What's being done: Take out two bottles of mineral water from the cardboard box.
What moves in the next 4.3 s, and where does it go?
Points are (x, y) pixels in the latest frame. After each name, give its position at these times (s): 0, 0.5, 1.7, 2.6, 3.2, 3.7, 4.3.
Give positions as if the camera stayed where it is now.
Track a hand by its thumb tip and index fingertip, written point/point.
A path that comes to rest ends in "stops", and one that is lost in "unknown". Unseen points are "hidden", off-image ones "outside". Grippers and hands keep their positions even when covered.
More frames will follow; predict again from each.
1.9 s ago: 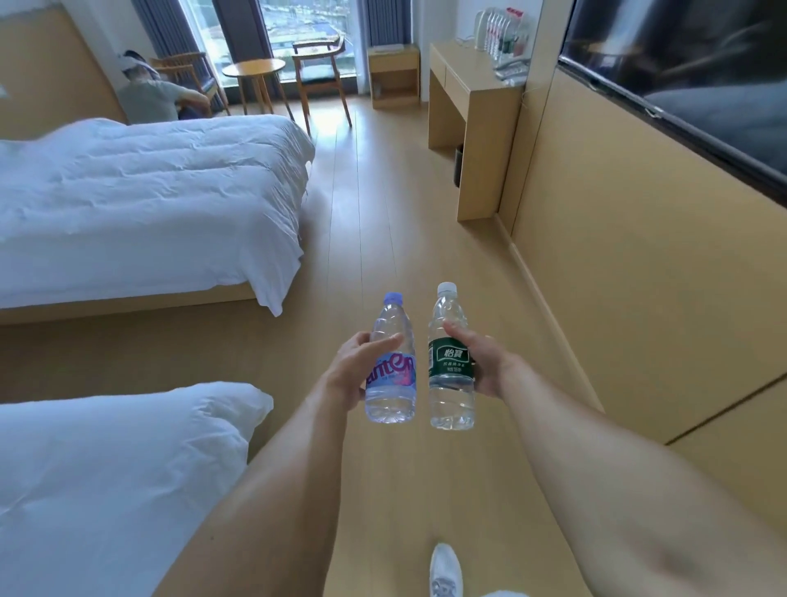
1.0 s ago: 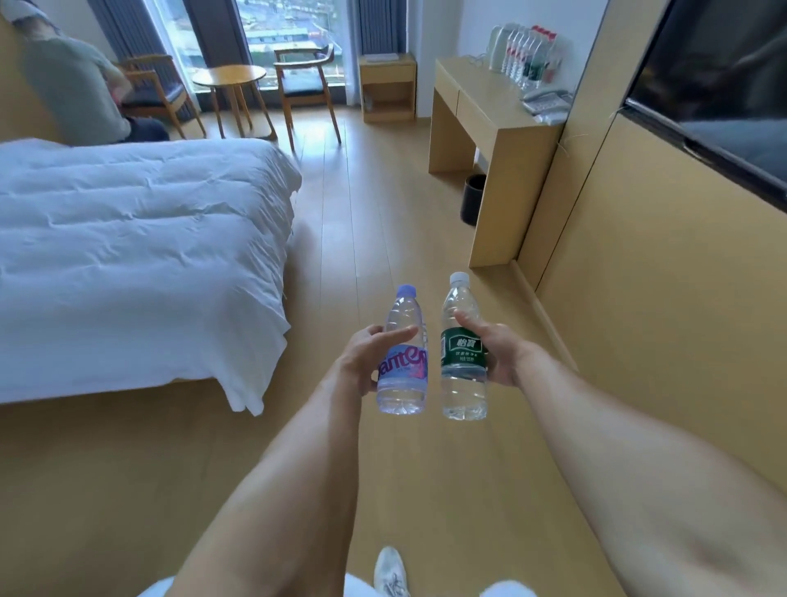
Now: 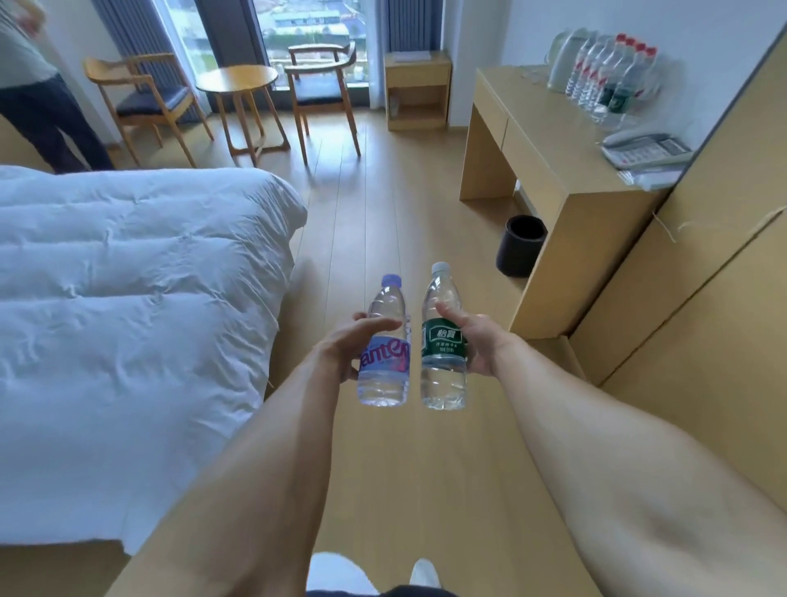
blue-capped Ganten water bottle: (385, 343) (396, 218) (424, 86) (477, 67) (540, 58) (558, 55) (560, 64)
green-label water bottle with white cap: (443, 338) (435, 222) (451, 98) (495, 74) (559, 71) (572, 62) (568, 67)
left hand: (402, 326)/(387, 325) (408, 209)/(398, 210) (431, 85)/(425, 88) (484, 63)/(484, 70) (543, 54)/(549, 60) (552, 60)/(567, 57) (552, 72)/(570, 62)
right hand: (430, 305)/(437, 323) (426, 199)/(427, 215) (448, 79)/(448, 99) (497, 58)/(497, 75) (562, 55)/(564, 75) (569, 56)/(580, 60) (560, 69)/(576, 64)

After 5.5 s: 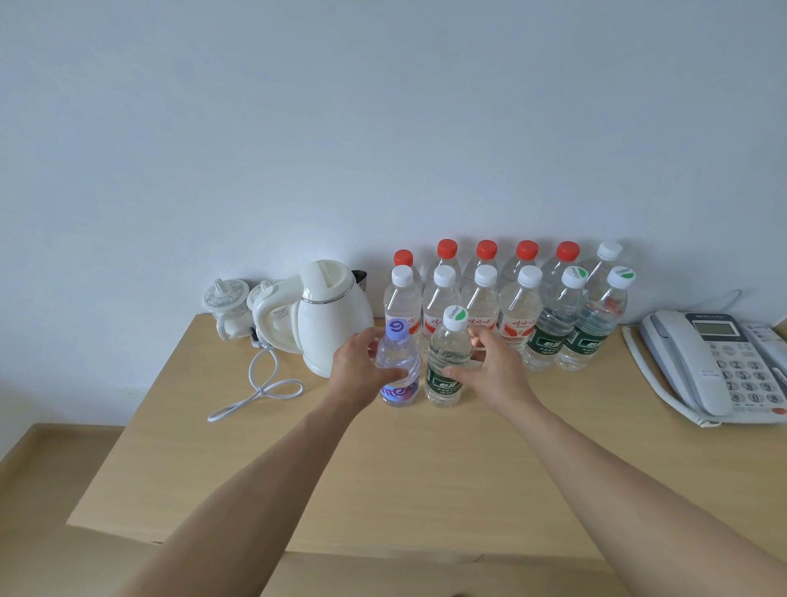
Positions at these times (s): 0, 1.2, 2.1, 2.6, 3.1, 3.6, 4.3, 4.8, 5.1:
blue-capped Ganten water bottle: (397, 364) (465, 370) (455, 366) (455, 366) (455, 366) (454, 373) (438, 358) stops
green-label water bottle with white cap: (449, 357) (521, 393) (462, 414) (449, 415) (398, 366) (398, 358) (400, 345) stops
left hand: (403, 376)/(389, 337) (466, 384)/(445, 336) (466, 423)/(458, 375) (451, 423)/(445, 378) (396, 371)/(389, 334) (399, 373)/(386, 331) (398, 370)/(390, 337) stops
right hand: (442, 372)/(461, 334) (508, 412)/(530, 372) (494, 432)/(489, 391) (500, 421)/(498, 378) (478, 393)/(490, 355) (450, 373)/(471, 341) (437, 366)/(460, 339) stops

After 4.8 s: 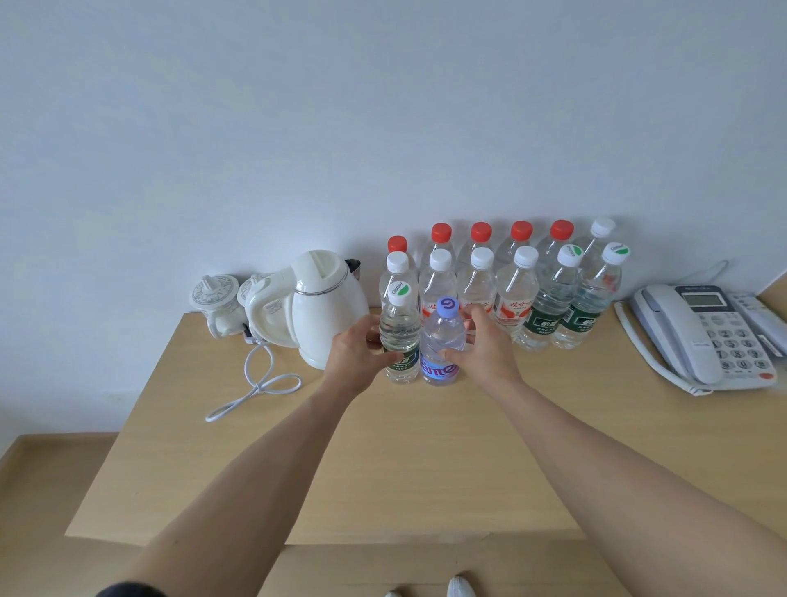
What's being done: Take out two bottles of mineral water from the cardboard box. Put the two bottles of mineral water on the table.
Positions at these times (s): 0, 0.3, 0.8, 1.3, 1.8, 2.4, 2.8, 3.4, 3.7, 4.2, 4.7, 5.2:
left hand: (400, 358)/(387, 326) (401, 358)/(389, 329) (401, 358)/(387, 328) (400, 359)/(391, 334) (356, 341)/(361, 324) (458, 216)/(447, 203) (664, 298)/(654, 275) outside unknown
right hand: (441, 353)/(458, 320) (442, 353)/(457, 318) (441, 353)/(458, 317) (443, 354)/(458, 317) (454, 357)/(458, 318) (513, 292)/(525, 281) (713, 357)/(739, 345) outside unknown

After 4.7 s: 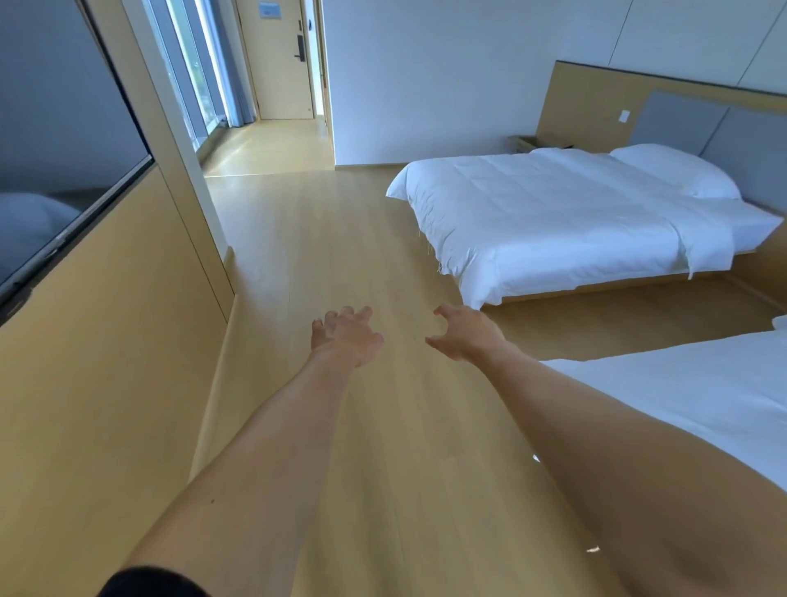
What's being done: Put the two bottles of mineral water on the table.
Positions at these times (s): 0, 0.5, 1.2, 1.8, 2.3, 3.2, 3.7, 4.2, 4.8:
left hand: (376, 331)/(365, 312) (378, 248)/(365, 236) (359, 182)/(352, 175) (345, 153)/(341, 149) (345, 130)/(341, 129) (337, 109)/(337, 108) (349, 105)/(349, 104) (364, 98)/(365, 98) (390, 91)/(394, 91)
right hand: (427, 335)/(435, 308) (404, 255)/(412, 244) (375, 184)/(381, 177) (357, 155)/(363, 151) (355, 136)/(359, 135) (347, 113)/(352, 112) (356, 109)/(360, 111) (372, 100)/(377, 101) (399, 94)/(405, 94)

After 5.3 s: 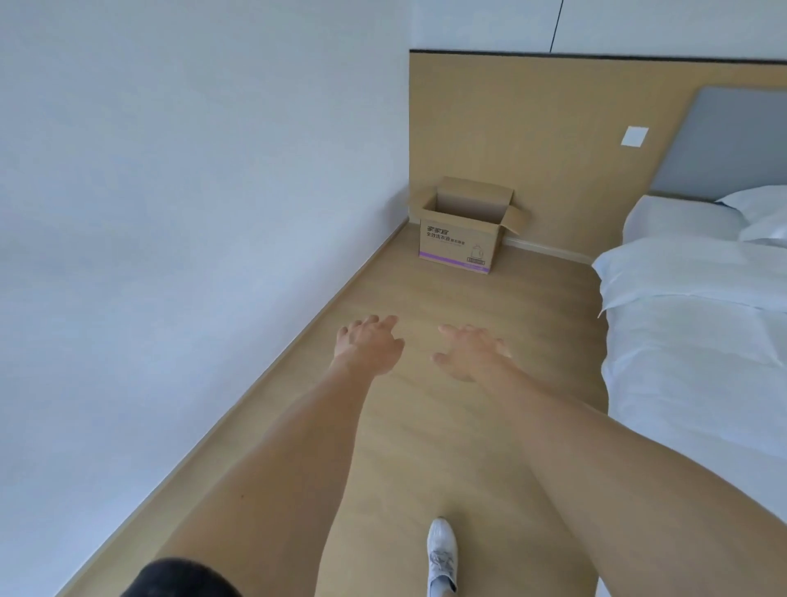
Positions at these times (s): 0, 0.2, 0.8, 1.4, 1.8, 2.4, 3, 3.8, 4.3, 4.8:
left hand: (399, 337)/(394, 315) (412, 284)/(407, 272) (426, 210)/(424, 206) (430, 164)/(434, 162) (441, 146)/(444, 145) (458, 138)/(458, 138) (464, 156)/(465, 159) (460, 215)/(458, 215) (463, 237)/(459, 234) (462, 235)/(457, 233)
right hand: (434, 352)/(442, 329) (440, 298)/(448, 284) (456, 218)/(465, 211) (454, 169)/(466, 169) (464, 155)/(470, 160) (479, 149)/(487, 153) (477, 159)/(486, 164) (479, 217)/(487, 220) (476, 237)/(487, 235) (477, 238)/(486, 236)

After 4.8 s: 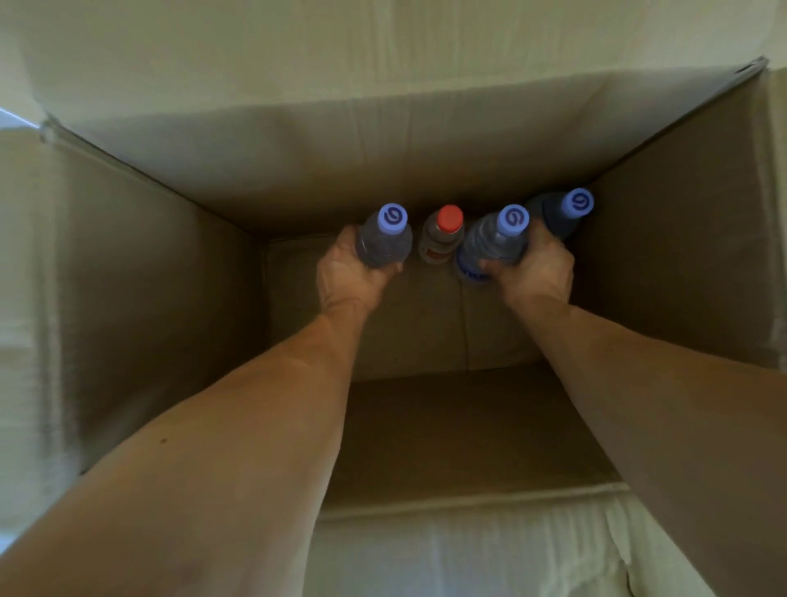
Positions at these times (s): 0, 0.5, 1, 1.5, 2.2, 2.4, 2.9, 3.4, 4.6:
blue-capped Ganten water bottle: (385, 240) (343, 262) (243, 273) hidden hidden hidden hidden hidden hidden
blue-capped Ganten water bottle: (492, 244) (515, 256) (731, 260) hidden hidden hidden hidden hidden hidden
left hand: (402, 264)/(370, 238) (373, 296)/(330, 262) unknown
right hand: (481, 260)/(513, 223) (524, 288)/(533, 217) unknown

